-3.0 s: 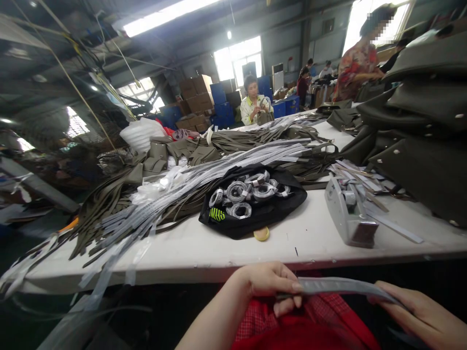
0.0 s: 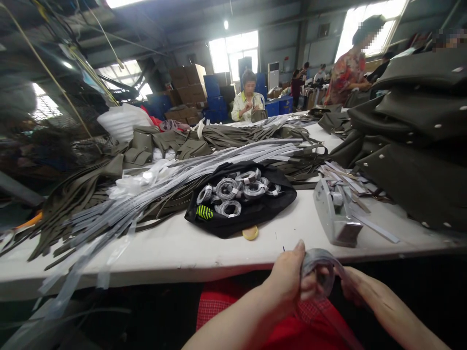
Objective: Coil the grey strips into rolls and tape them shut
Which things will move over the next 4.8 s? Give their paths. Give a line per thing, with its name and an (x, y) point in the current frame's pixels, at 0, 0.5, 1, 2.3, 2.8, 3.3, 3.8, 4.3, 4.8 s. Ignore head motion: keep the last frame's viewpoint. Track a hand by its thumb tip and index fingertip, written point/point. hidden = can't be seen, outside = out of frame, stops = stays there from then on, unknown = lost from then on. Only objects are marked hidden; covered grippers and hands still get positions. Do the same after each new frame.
grey strip: (320, 268) (322, 275) (326, 278) (338, 337) (340, 336) (341, 335) (328, 336) (328, 336) (332, 346)
white and brown paper band: (378, 229) (378, 229) (378, 229) (378, 229) (359, 214) (360, 252) (364, 339) (341, 329) (342, 328)
left hand: (300, 238)/(324, 273) (328, 282)/(315, 279) (312, 258)/(333, 275) (337, 313)/(336, 330) unknown
right hand: (343, 276)/(330, 277) (356, 288)/(352, 294) (340, 277)/(322, 278) (364, 257)/(364, 265) (372, 223)/(367, 225) unknown

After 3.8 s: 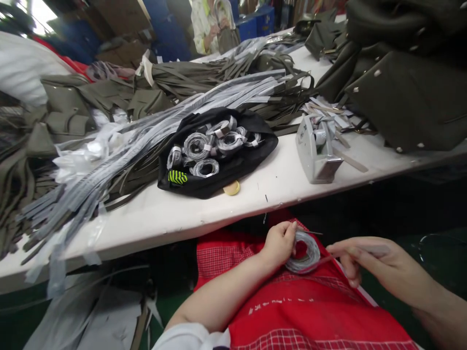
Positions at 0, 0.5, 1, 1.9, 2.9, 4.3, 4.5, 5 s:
grey strip: (303, 253) (303, 253) (305, 259) (316, 265) (315, 263) (302, 241) (305, 226) (305, 226)
white and brown paper band: (332, 256) (314, 251) (315, 248) (323, 246) (317, 243) (309, 234) (310, 230) (308, 230)
left hand: (298, 222)/(302, 235) (297, 223)/(300, 234) (304, 229)/(309, 238) (323, 254)/(319, 252) (319, 244)/(315, 251) (314, 223)/(305, 226) (314, 222)/(303, 224) (305, 222)/(300, 225)
right hand: (345, 249)/(328, 253) (327, 259)/(332, 267) (314, 254)/(319, 262) (308, 231)/(310, 249) (319, 236)/(320, 249) (331, 243)/(307, 228) (355, 193)/(344, 181) (334, 156)/(333, 163)

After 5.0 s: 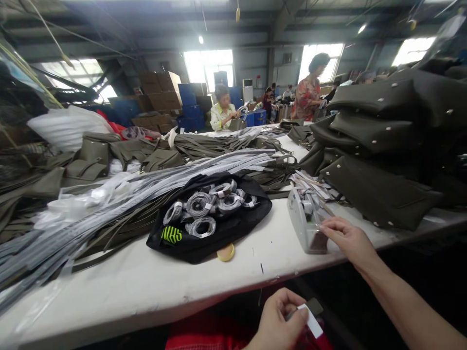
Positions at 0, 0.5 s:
grey strip: (308, 313) (302, 302)
white and brown paper band: (311, 321) (309, 311)
right hand: (322, 228)/(323, 234) (324, 273)/(330, 287)

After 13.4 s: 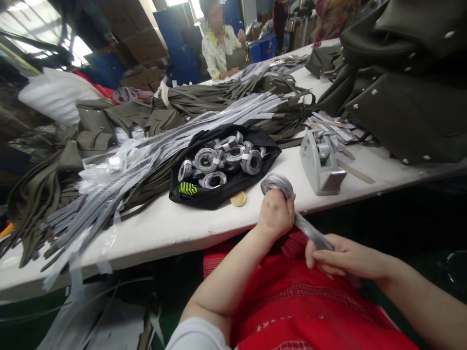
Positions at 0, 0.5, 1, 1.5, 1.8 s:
grey strip: (283, 194) (305, 213) (283, 221) (306, 215) (307, 238)
left hand: (292, 195)/(289, 198) (297, 204)/(283, 224) (276, 194)/(281, 226) (281, 196)/(289, 207) (311, 230)/(310, 217)
right hand: (312, 249)/(310, 261) (318, 224)/(310, 229) (308, 222)/(303, 227) (308, 223)/(293, 215) (307, 237)/(300, 238)

